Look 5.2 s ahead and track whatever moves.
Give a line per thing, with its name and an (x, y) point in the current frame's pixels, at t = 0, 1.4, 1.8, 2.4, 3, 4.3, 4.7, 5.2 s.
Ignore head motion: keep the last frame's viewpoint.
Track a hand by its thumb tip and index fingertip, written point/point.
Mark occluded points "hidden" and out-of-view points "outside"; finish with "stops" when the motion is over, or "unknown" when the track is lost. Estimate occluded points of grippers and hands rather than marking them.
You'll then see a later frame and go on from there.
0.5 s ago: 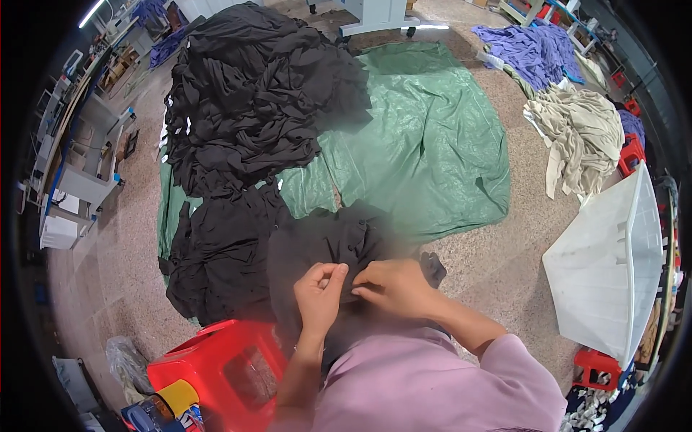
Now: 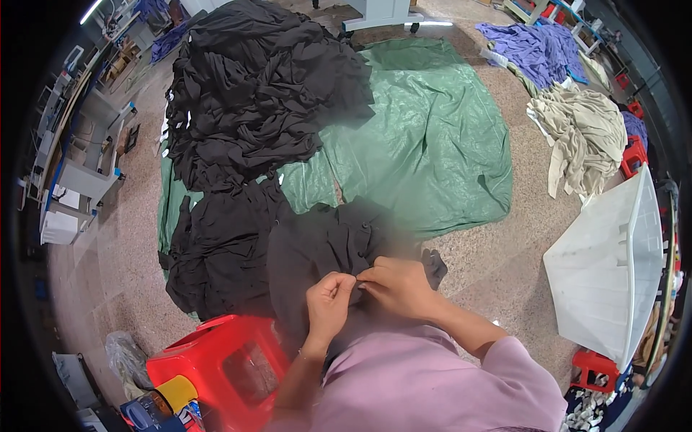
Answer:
left hand: (353, 278)/(354, 282) (343, 279)/(353, 284) (331, 273)/(337, 277) (349, 287)/(352, 288) (354, 296)/(355, 298) (359, 303)/(354, 307) (347, 295)/(352, 299) (345, 279)/(341, 295)
right hand: (366, 284)/(367, 277) (356, 300)/(358, 290) (364, 306)/(369, 299) (369, 300)/(367, 290) (366, 300)/(363, 291) (355, 288)/(361, 295) (356, 287)/(360, 291) (354, 306)/(355, 298)

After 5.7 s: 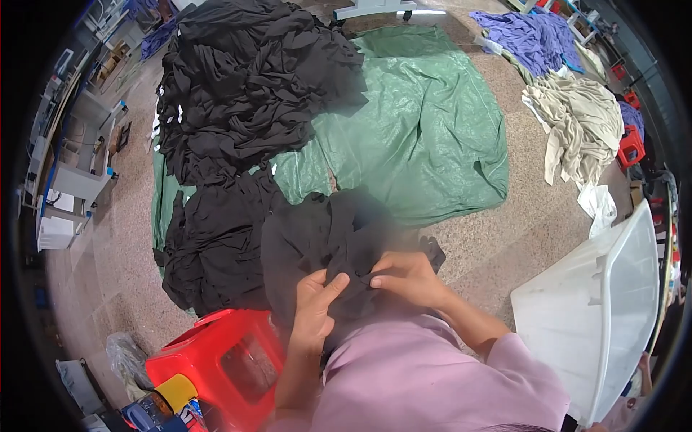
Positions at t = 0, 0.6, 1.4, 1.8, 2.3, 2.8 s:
left hand: (344, 275)/(350, 272) (345, 270)/(348, 269) (357, 290)/(357, 290) (357, 290)/(360, 288) (351, 284)/(357, 282) (325, 268)/(342, 269)
right hand: (373, 281)/(371, 277) (367, 310)/(361, 301) (368, 294)/(366, 283) (371, 292)/(368, 285) (362, 282)/(362, 279) (377, 275)/(377, 270)

